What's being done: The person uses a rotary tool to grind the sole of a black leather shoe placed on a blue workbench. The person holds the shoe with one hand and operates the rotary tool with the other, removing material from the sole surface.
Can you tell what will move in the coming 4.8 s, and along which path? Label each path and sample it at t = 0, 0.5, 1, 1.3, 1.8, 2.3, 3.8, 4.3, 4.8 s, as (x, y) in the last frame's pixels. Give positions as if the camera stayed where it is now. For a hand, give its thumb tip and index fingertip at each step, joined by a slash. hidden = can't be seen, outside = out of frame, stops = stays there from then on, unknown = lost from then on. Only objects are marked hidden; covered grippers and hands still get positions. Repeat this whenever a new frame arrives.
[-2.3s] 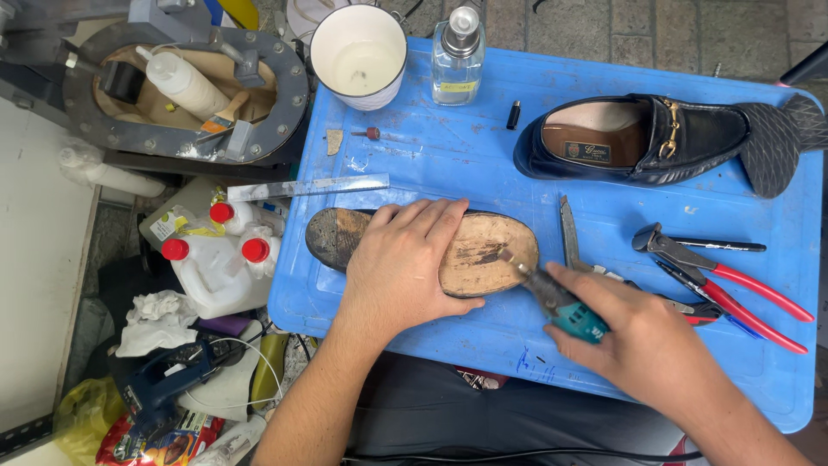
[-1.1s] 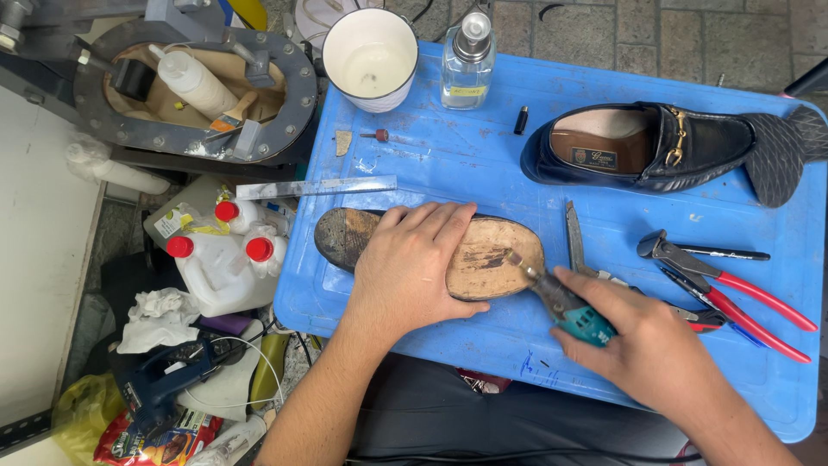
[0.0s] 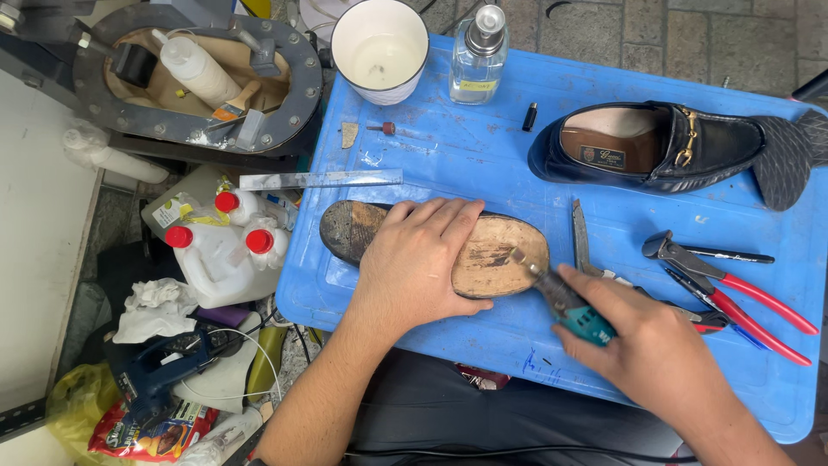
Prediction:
teal rotary tool: (585, 322) (585, 324) (585, 320) (584, 320) (583, 320) (580, 319) (571, 334) (571, 339) (578, 328)
right hand: (561, 338)/(563, 271) (561, 341)/(561, 272) (558, 331)/(565, 265) (553, 333)/(562, 263) (555, 330)/(561, 265) (554, 335)/(555, 267) (542, 351)/(544, 273) (542, 352)/(541, 277) (550, 341)/(550, 267)

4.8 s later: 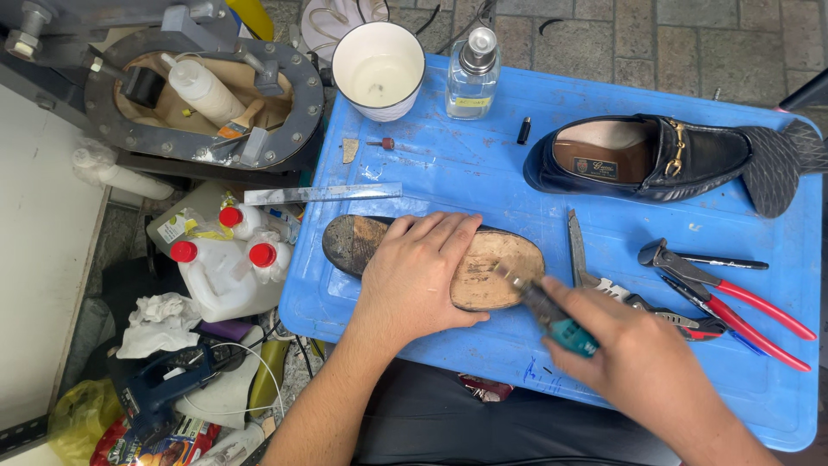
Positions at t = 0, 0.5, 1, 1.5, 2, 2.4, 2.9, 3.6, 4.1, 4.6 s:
teal rotary tool: (571, 335) (575, 328) (574, 325) (570, 326) (568, 325) (561, 346) (553, 344) (558, 324) (559, 322) (549, 332)
right hand: (545, 348)/(542, 276) (545, 341)/(546, 273) (544, 338)/(546, 270) (544, 337)/(545, 269) (542, 337)/(544, 270) (534, 360)/(532, 288) (527, 357)/(523, 283) (537, 335)/(535, 272) (537, 331)/(535, 270) (530, 342)/(525, 277)

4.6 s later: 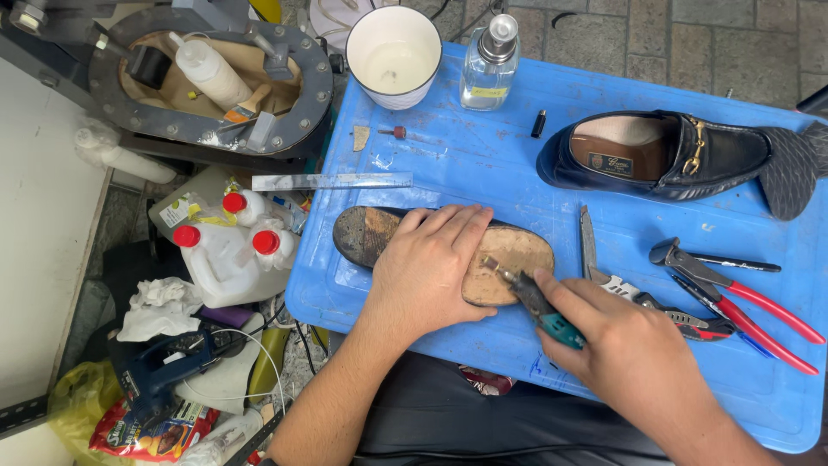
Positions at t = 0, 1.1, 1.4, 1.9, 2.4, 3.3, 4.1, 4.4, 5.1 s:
teal rotary tool: (560, 329) (562, 323) (556, 330) (579, 322) (577, 323) (573, 335) (578, 332) (568, 348) (567, 337)
black leather shoe with exposed tan sole: (444, 254) (445, 254) (445, 255) (446, 257) (458, 262) stops
left hand: (489, 313)/(485, 210) (489, 315)/(485, 207) (496, 320)/(485, 180) (475, 321)/(486, 191) (441, 321)/(484, 231) (440, 320)/(478, 228) (442, 320)/(479, 227) (442, 321)/(483, 230) (444, 319)/(478, 224)
right hand: (539, 338)/(538, 273) (541, 330)/(537, 268) (534, 337)/(531, 269) (549, 331)/(554, 264) (548, 340)/(548, 272) (554, 347)/(547, 278) (558, 345)/(555, 280) (552, 362)/(541, 292) (552, 350)/(546, 285)

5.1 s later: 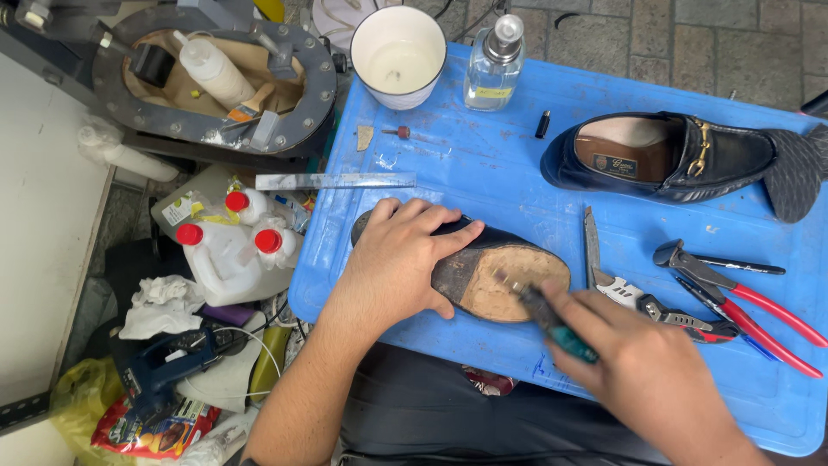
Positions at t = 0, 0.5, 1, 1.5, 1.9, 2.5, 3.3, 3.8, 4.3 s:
teal rotary tool: (569, 340) (563, 346) (569, 359) (580, 359) (588, 344) (607, 358) (596, 362) (654, 285) (646, 262)
black leather shoe with exposed tan sole: (461, 261) (459, 261) (459, 264) (466, 259) (466, 260) (465, 259) (466, 259) (485, 236) (480, 250)
left hand: (445, 322)/(480, 226) (444, 323)/(477, 227) (449, 321)/(480, 225) (455, 318)/(483, 219) (453, 318)/(480, 220) (455, 321)/(478, 222) (456, 319)/(480, 219) (476, 282)/(495, 236) (614, 373)/(585, 300)
right hand: (554, 353)/(548, 288) (544, 359)/(540, 291) (546, 372)/(543, 299) (556, 370)/(554, 300) (561, 353)/(568, 287) (577, 364)/(596, 300) (565, 374)/(579, 304) (684, 258)/(644, 208) (703, 235)/(666, 188)

